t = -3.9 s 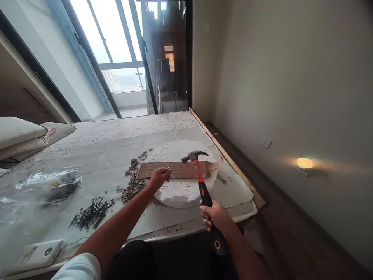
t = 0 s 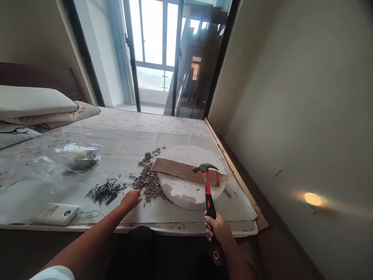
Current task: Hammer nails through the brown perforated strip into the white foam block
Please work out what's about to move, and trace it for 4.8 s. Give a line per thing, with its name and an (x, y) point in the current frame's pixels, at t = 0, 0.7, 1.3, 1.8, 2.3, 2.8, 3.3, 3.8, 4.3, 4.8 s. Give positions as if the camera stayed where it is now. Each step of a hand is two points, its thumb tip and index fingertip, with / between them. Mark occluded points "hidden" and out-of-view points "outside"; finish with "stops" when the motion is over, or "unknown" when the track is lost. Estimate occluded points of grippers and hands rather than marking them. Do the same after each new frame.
red and black claw hammer: (210, 206) (228, 205) (228, 203) (227, 204) (220, 202) (220, 187) (213, 194) (219, 187) (213, 196) (217, 193)
dark metal nail: (163, 187) (199, 167) (200, 169) (201, 170) (199, 171) (198, 170) (197, 172) (197, 171) (197, 172) hidden
left hand: (139, 197)/(139, 199) (201, 167)/(199, 170) (201, 169)/(198, 173) (201, 170)/(200, 174) (200, 172)/(199, 176) (199, 173)/(198, 178) (198, 173)/(199, 178) (197, 174)/(198, 178) (197, 175)/(198, 179) (192, 169)/(193, 170)
right hand: (203, 216)/(206, 215) (221, 213)/(223, 213) (222, 213)/(223, 213) (220, 213)/(222, 213) (216, 213)/(219, 214) (222, 206)/(220, 205) (222, 209)/(221, 209) (223, 207)/(221, 208) (222, 210)/(220, 211) (222, 211)/(220, 211)

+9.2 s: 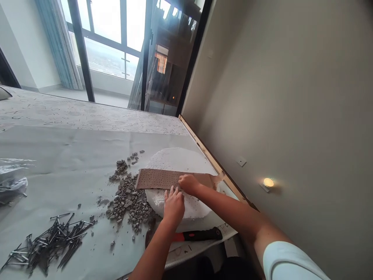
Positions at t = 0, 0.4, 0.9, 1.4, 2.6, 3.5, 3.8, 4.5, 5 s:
small bunch of metal nails: hidden hidden hidden hidden (172, 202) (176, 199) (171, 210) (173, 207) (179, 195)
left hand: (182, 196)/(183, 199) (179, 196)/(183, 197) (178, 196)/(182, 198) (179, 194)/(182, 196) (177, 194)/(174, 201) (179, 192)/(180, 195) (172, 202)/(174, 206) (174, 200)/(177, 205) (179, 189)/(181, 193)
right hand: (183, 185)/(182, 187) (180, 186)/(179, 186) (177, 186)/(178, 184) (182, 179)/(179, 180) (186, 186)/(184, 187) (180, 184)/(178, 179) (177, 188)/(176, 182) (179, 186)/(177, 181) (187, 183)/(183, 182)

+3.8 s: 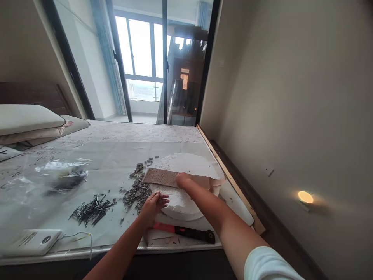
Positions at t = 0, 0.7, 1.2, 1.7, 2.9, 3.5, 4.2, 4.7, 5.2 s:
small bunch of metal nails: (159, 198) (161, 196) (169, 188) (167, 189) (169, 194) (171, 191) (170, 188) stops
left hand: (161, 192)/(161, 195) (163, 191)/(165, 195) (170, 184)/(171, 187) (168, 186)/(169, 188) (171, 191)/(172, 189) (174, 189)/(175, 185) (173, 187)/(173, 182) stops
right hand: (175, 185)/(175, 180) (175, 183)/(175, 179) (181, 181)/(179, 180) (172, 186)/(173, 188) (184, 185)/(184, 187) (177, 185)/(181, 182) (180, 184)/(183, 183) (182, 185)/(183, 184) (183, 179)/(183, 182)

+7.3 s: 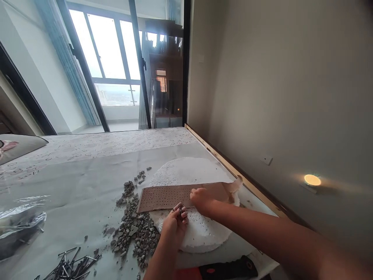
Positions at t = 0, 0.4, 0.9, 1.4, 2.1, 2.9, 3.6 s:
left hand: (181, 210)/(180, 204) (181, 211)/(180, 206) (182, 210)/(180, 204) (185, 208)/(184, 204) (186, 210)/(186, 202) (185, 211)/(183, 206) (187, 206)/(188, 210)
right hand: (200, 205)/(196, 203) (198, 201)/(196, 199) (199, 197)/(198, 198) (188, 203)/(190, 206) (205, 198)/(205, 201) (203, 194)/(203, 195) (192, 202)/(191, 207)

